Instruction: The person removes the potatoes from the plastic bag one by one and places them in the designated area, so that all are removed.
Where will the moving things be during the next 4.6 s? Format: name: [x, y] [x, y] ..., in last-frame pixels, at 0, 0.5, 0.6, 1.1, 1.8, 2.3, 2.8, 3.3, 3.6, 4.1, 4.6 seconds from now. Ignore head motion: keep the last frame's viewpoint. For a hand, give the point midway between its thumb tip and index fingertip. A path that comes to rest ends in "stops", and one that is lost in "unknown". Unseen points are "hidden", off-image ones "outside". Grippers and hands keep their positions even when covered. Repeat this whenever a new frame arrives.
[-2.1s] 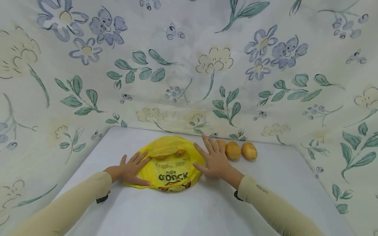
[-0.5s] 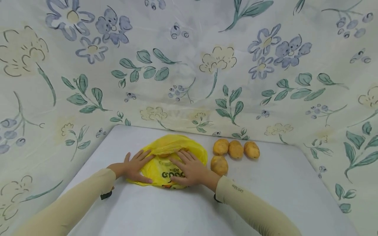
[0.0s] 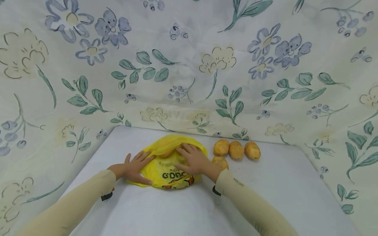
right hand: [166, 156] [167, 151] [167, 151] [166, 148] [167, 150] [167, 150] [165, 150] [164, 150] [165, 150] [166, 150] [167, 153]

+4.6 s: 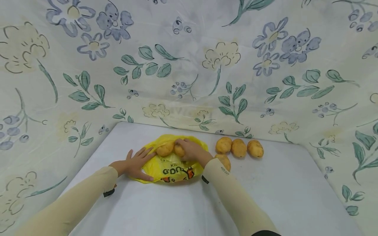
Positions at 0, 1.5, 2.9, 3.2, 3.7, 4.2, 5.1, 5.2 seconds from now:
large oval potato: [180, 150] [179, 155] [178, 162] [178, 163] [178, 162] [176, 161] stops
right hand: [169, 151] [167, 154] [163, 163] [164, 166] [164, 165] [163, 162] stops

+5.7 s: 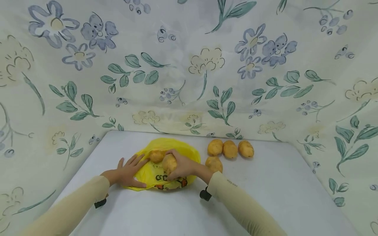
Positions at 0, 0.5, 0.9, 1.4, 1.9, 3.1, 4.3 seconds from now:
large oval potato: [169, 164] [174, 160] [184, 156] [196, 152] [210, 152] [231, 160] [234, 164]
right hand: [157, 166] [161, 162] [170, 158] [181, 153] [195, 152] [216, 160] [220, 164]

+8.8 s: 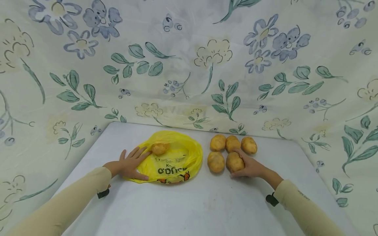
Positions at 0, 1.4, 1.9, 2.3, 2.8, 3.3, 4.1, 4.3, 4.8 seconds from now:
right hand: [221, 161] [237, 148] [236, 141] [223, 138] [209, 140] [201, 141] [180, 144] [175, 148] [172, 151]

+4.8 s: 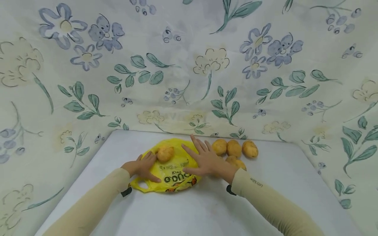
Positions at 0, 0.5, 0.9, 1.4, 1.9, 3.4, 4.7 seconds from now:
right hand: [174, 156] [174, 156] [167, 160] unknown

